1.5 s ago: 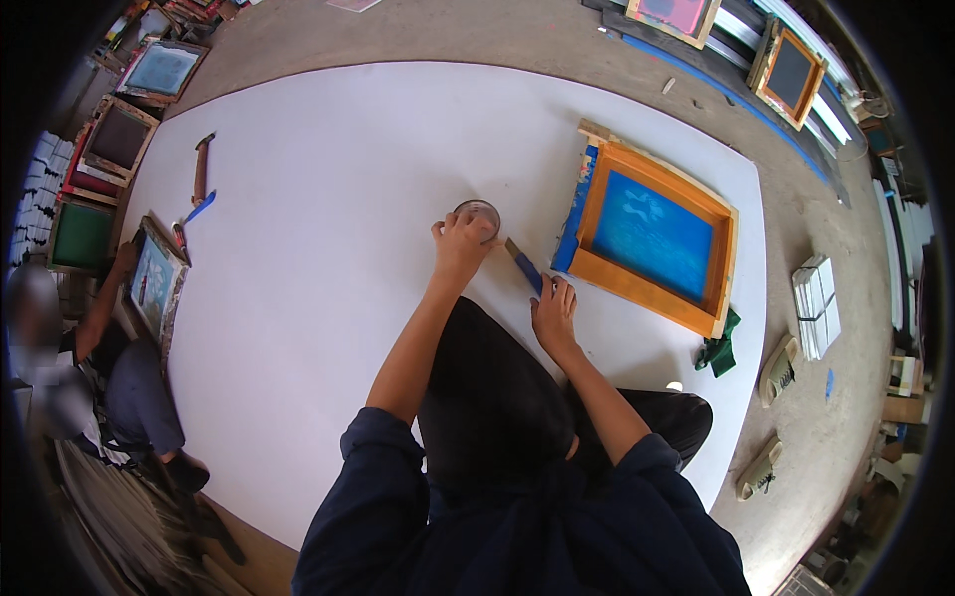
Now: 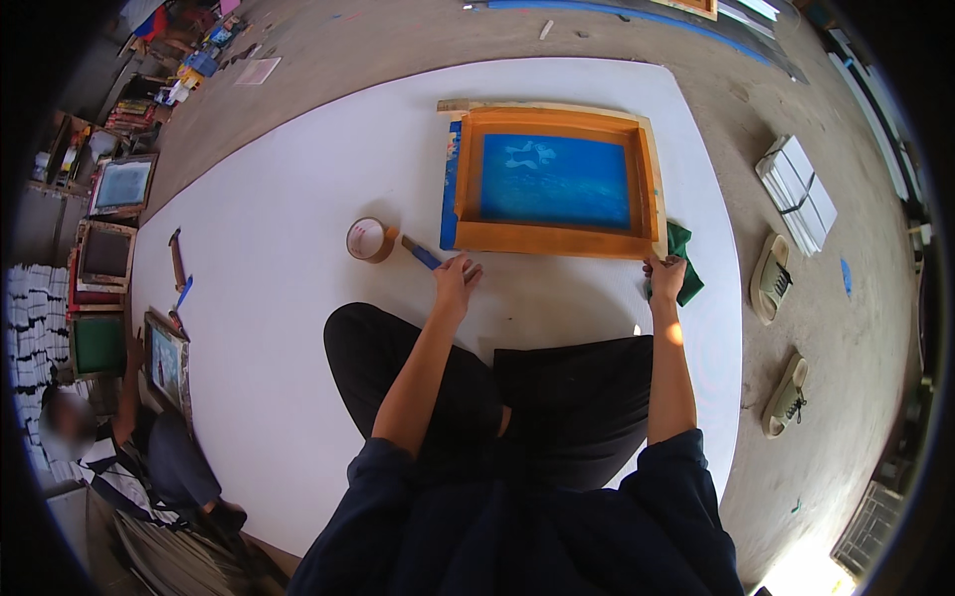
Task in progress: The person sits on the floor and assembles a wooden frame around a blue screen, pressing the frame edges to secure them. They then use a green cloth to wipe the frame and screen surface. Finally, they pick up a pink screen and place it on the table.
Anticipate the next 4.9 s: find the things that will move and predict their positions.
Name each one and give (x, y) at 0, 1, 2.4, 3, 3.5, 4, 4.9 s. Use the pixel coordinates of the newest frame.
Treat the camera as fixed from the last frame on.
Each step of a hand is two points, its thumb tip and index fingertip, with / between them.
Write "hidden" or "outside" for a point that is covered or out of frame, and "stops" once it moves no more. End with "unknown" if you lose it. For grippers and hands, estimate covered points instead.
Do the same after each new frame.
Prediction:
strip of brown tape: (555, 240) (555, 202) (595, 237) (552, 237) (546, 251) (558, 181) (542, 228)
left hand: (461, 251)/(456, 254) (407, 173)/(416, 152) (394, 236)/(400, 229) (445, 228)/(440, 228) (438, 232)/(437, 234) (435, 167)/(433, 173) (442, 207)/(423, 212)
right hand: (651, 253)/(665, 254) (676, 271)/(682, 259) (765, 284)/(756, 279) (657, 247)/(666, 242) (649, 266)/(655, 264) (687, 200)/(689, 204) (660, 238)/(675, 239)

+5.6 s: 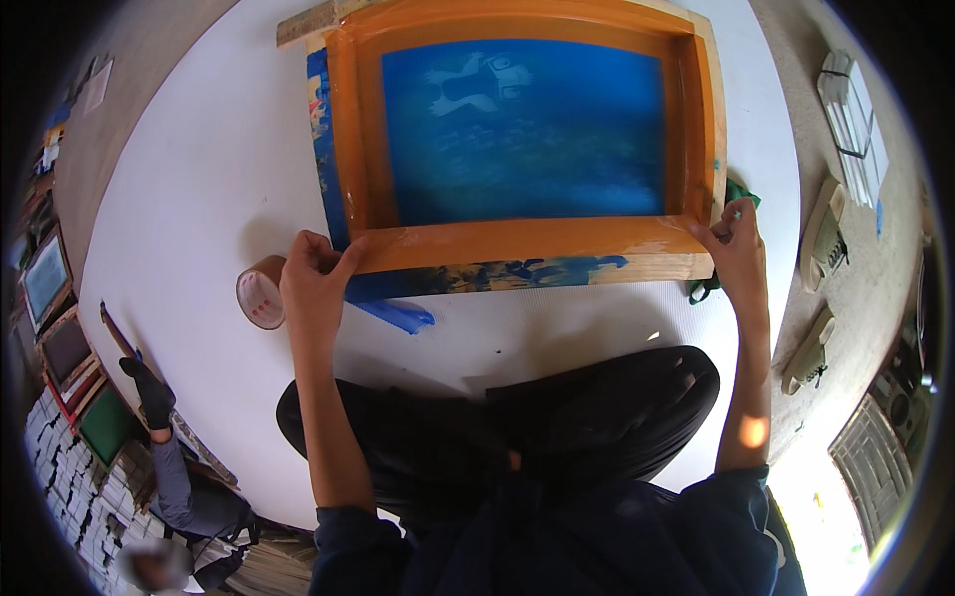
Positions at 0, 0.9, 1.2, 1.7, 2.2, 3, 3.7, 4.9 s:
left hand: (359, 239)/(328, 260) (381, 245)/(343, 261) (378, 248)/(345, 259) (378, 251)/(345, 256) (380, 252)/(348, 249) (460, 302)/(463, 248) (455, 308)/(458, 249) (499, 297)/(518, 243)
right hand: (695, 224)/(725, 215) (695, 233)/(713, 215) (693, 235)/(707, 209) (693, 230)/(704, 210) (692, 236)/(707, 204) (506, 263)/(503, 227) (573, 245)/(589, 211) (558, 254)/(555, 221)

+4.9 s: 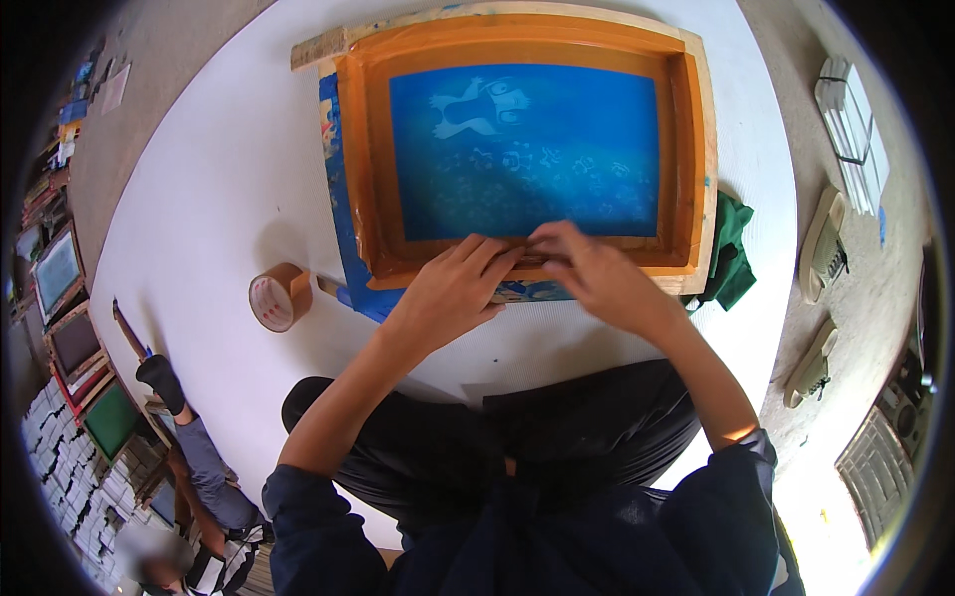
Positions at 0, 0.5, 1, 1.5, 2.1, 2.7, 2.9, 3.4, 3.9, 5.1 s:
left hand: (497, 307)/(515, 256) (490, 306)/(510, 261) (542, 303)/(559, 262) (642, 297)/(656, 261) (644, 295)/(651, 260) (660, 279)/(662, 268) (664, 271)/(668, 268) (654, 276)/(663, 273) (650, 309)/(662, 276) (592, 298)/(615, 234)
right hand: (553, 266)/(550, 234) (640, 299)/(655, 236) (650, 300)/(658, 251) (690, 265)/(707, 229) (685, 258)/(701, 223) (682, 254)/(697, 221) (680, 254)/(695, 219) (680, 252)/(694, 220) (681, 253)/(696, 222) (642, 289)/(672, 235)

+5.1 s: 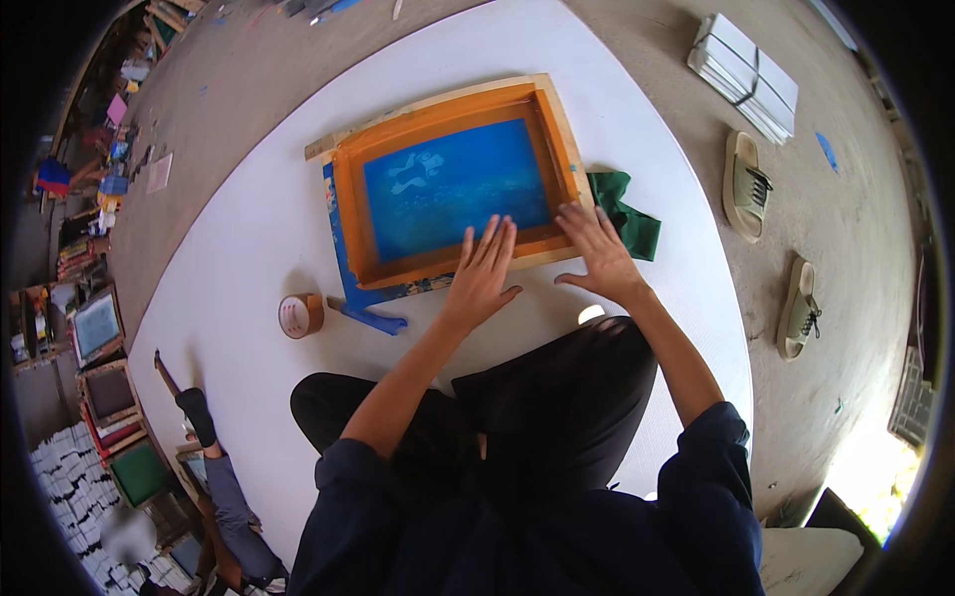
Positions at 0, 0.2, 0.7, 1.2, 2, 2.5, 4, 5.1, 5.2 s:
left hand: (522, 286)/(515, 228) (521, 273)/(537, 238) (482, 295)/(490, 253) (397, 307)/(395, 255) (392, 313)/(371, 268) (382, 317)/(374, 289) (389, 304)/(391, 272) (468, 271)/(471, 261) (490, 271)/(493, 261)
right hand: (564, 271)/(564, 217) (562, 264)/(544, 229) (559, 272)/(539, 235) (454, 300)/(416, 248) (394, 316)/(365, 259) (403, 312)/(384, 273) (464, 309)/(449, 276) (583, 221)/(589, 185) (588, 223)/(592, 184)

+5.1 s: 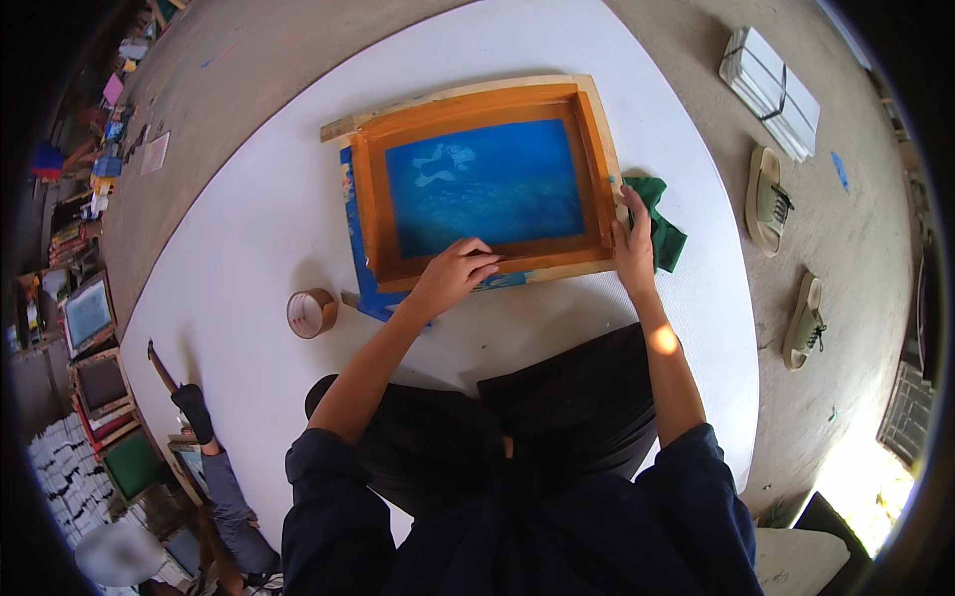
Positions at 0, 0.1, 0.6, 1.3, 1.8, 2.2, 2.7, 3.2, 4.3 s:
left hand: (494, 270)/(496, 259) (517, 271)/(519, 260) (597, 259)/(595, 244) (584, 248)/(562, 239) (446, 280)/(423, 274) (458, 302)/(430, 277) (452, 299)/(423, 274) (411, 269)/(373, 253) (353, 272)/(303, 260)
right hand: (614, 224)/(624, 188) (618, 227)/(626, 188) (627, 225)/(630, 186) (616, 220)/(621, 182) (631, 219)/(627, 185) (518, 278)/(512, 242) (473, 289)/(473, 248) (614, 226)/(630, 197) (637, 221)/(641, 215)

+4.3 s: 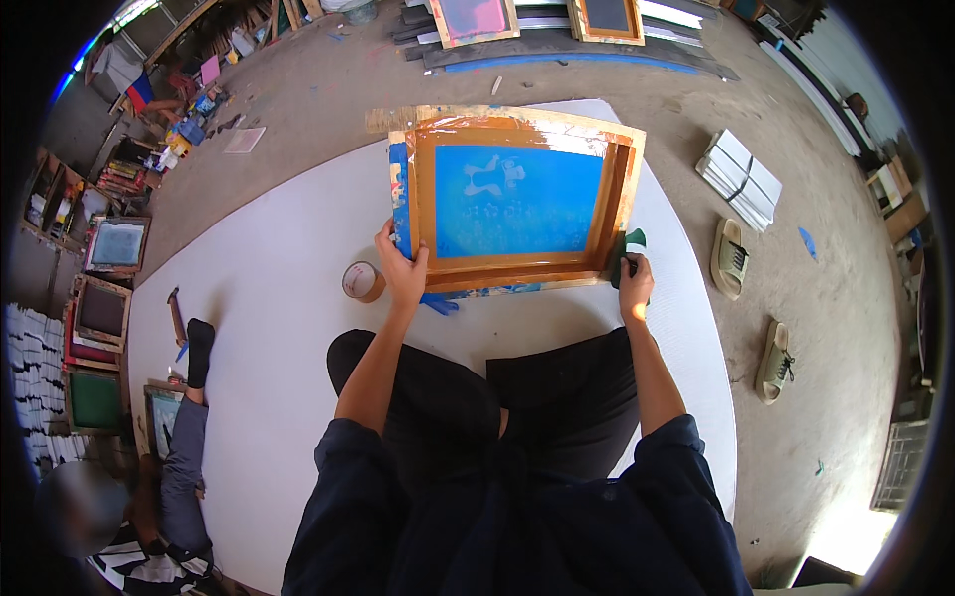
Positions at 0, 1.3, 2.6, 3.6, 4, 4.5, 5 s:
wooden frame with blue screen: (515, 201) (496, 212) (505, 214) (504, 211) (510, 212) (515, 217) (516, 225)
green cloth: (630, 252) (576, 254) (559, 252) (504, 264) (525, 261) (510, 267) (605, 258)
left hand: (421, 242)/(392, 220) (430, 253)/(409, 236) (433, 255)/(412, 239) (428, 248)/(424, 242) (448, 251)/(425, 240) (445, 254)/(420, 241) (440, 260)/(417, 247)
right hand: (623, 260)/(626, 256) (532, 269)/(534, 267) (523, 270)/(523, 268) (470, 284)/(467, 279) (490, 282)/(490, 278) (474, 284)/(473, 280) (591, 267)/(590, 266)

